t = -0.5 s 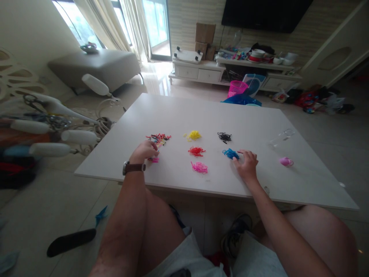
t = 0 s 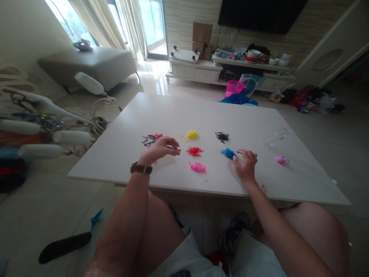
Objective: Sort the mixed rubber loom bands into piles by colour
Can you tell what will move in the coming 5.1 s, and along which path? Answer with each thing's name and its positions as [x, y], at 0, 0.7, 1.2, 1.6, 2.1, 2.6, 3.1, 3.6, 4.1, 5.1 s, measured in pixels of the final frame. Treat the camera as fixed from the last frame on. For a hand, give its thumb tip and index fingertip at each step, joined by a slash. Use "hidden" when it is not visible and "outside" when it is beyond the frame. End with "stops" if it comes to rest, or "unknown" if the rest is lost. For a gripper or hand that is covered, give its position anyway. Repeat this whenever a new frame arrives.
black loom band: [179, 150] [195, 155] [206, 155] [222, 142] [225, 135] hidden hidden hidden hidden hidden
yellow loom band: hidden hidden [206, 156] [222, 144] [211, 140] [202, 136] [193, 134] hidden hidden hidden
left hand: [180, 154]/[178, 149] [198, 161]/[197, 155] [197, 165]/[200, 161] [197, 161]/[199, 160] [196, 158]/[197, 158] [180, 140]/[182, 140] [179, 140]/[181, 140] [178, 140]/[180, 140] [180, 141]/[182, 140] [151, 148]/[151, 147]
right hand: [234, 157]/[236, 153] [196, 158]/[196, 159] [208, 154]/[209, 156] [223, 144]/[224, 145] [225, 133]/[226, 133] [205, 134]/[205, 134] [193, 134]/[193, 135] [187, 142]/[186, 144] [183, 141]/[180, 140] [223, 165]/[221, 164]

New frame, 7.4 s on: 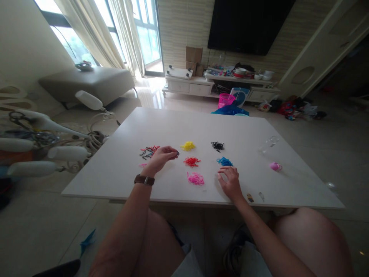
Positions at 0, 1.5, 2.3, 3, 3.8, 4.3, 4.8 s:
black loom band: [176, 156] [199, 163] [204, 168] [220, 145] hidden hidden hidden
blue loom band: hidden hidden hidden hidden hidden [213, 159] [233, 163]
left hand: [178, 153]/[176, 153] [199, 159]/[200, 156] [205, 167]/[210, 161] [204, 160]/[209, 159] [204, 163]/[208, 162] [203, 164]/[205, 166] [198, 167]/[201, 169]
right hand: [219, 174]/[218, 174] [218, 174]/[218, 175] [205, 170]/[204, 170] [219, 143]/[222, 145] [206, 166]/[205, 169] [215, 161]/[214, 163] [232, 163]/[233, 160]

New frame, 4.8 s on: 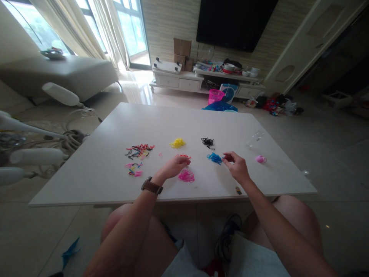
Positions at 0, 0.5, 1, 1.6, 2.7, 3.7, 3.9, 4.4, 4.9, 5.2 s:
black loom band: hidden hidden hidden hidden hidden hidden hidden hidden [142, 163] [152, 183]
small bunch of mixed loom bands: hidden hidden hidden hidden hidden hidden hidden [135, 150] [142, 143] [140, 144]
left hand: [189, 164]/[192, 166] [189, 164]/[190, 166] [164, 147]/[166, 148] [178, 169]/[179, 170] [157, 156]/[157, 152] [185, 169]/[187, 170] [163, 155]/[164, 154] [142, 153]/[142, 152] [140, 143]/[139, 139] [140, 145]/[140, 139]

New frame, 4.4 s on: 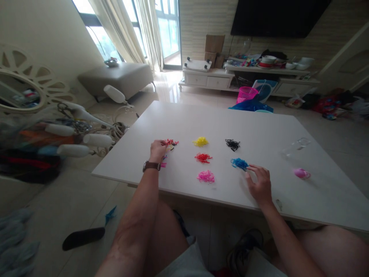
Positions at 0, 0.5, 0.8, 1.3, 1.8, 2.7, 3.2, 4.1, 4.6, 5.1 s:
black loom band: hidden [167, 156] [174, 175] [174, 175] [174, 175] [174, 175] [174, 175] hidden hidden hidden
small bunch of mixed loom bands: [162, 144] [168, 138] [167, 138] [165, 141] [165, 141] hidden hidden hidden [191, 151] [200, 152]
left hand: [167, 147]/[168, 146] [167, 138]/[167, 134] [167, 139]/[167, 134] [168, 137]/[161, 140] [168, 134]/[164, 139] [191, 176]/[184, 176] [174, 155]/[164, 158] [169, 144]/[163, 151] [189, 143]/[192, 140] [200, 147]/[203, 143]
right hand: [247, 173]/[246, 169] [246, 173]/[245, 170] [246, 173]/[245, 171] [245, 173]/[244, 173] [245, 173]/[244, 174] [245, 173]/[244, 174] [244, 173]/[244, 175] [244, 173]/[244, 175] [230, 170]/[229, 170] [208, 159]/[207, 161]

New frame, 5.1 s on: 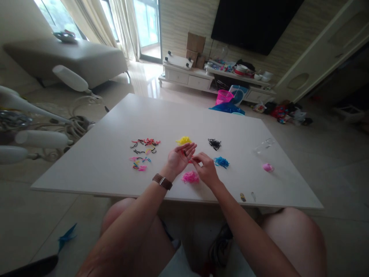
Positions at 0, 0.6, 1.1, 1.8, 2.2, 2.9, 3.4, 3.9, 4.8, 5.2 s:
small bunch of mixed loom bands: [185, 153] [191, 154] [194, 156] [180, 149] hidden hidden hidden hidden hidden hidden
small bunch of mixed loom bands: hidden hidden hidden hidden hidden hidden [152, 142] [159, 141] [190, 154] [189, 151]
left hand: [185, 147]/[188, 143] [184, 143]/[195, 142] [186, 143]/[200, 146] [178, 143]/[183, 143] [182, 145]/[186, 143] [153, 152]/[151, 151] [155, 142]/[154, 144] [160, 141]/[161, 139] [190, 150]/[191, 148] [189, 151]/[189, 147]
right hand: [193, 159]/[192, 162] [214, 160]/[215, 159] [198, 157]/[197, 158] [218, 145]/[218, 145] [223, 158]/[221, 158] [221, 169]/[219, 168] [221, 170]/[219, 169] [220, 170]/[218, 169] [190, 160]/[190, 159] [212, 147]/[211, 147]

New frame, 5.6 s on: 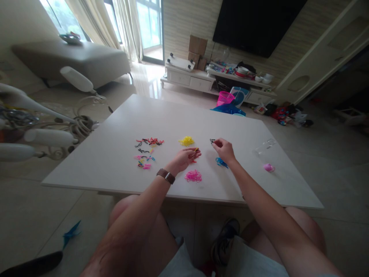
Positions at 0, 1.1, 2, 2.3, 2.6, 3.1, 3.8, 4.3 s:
left hand: [195, 153]/[197, 149] [189, 147]/[189, 145] [190, 151]/[192, 146] [193, 151]/[191, 148] [195, 152]/[192, 150] [199, 174]/[200, 168] [196, 161]/[195, 160] [151, 151]/[150, 149]
right hand: [213, 144]/[213, 145] [190, 137]/[190, 140] [211, 140]/[213, 141] [219, 143]/[219, 142] [226, 143]/[226, 142] [226, 169]/[224, 167] [224, 170]/[221, 168] [224, 170]/[221, 169]

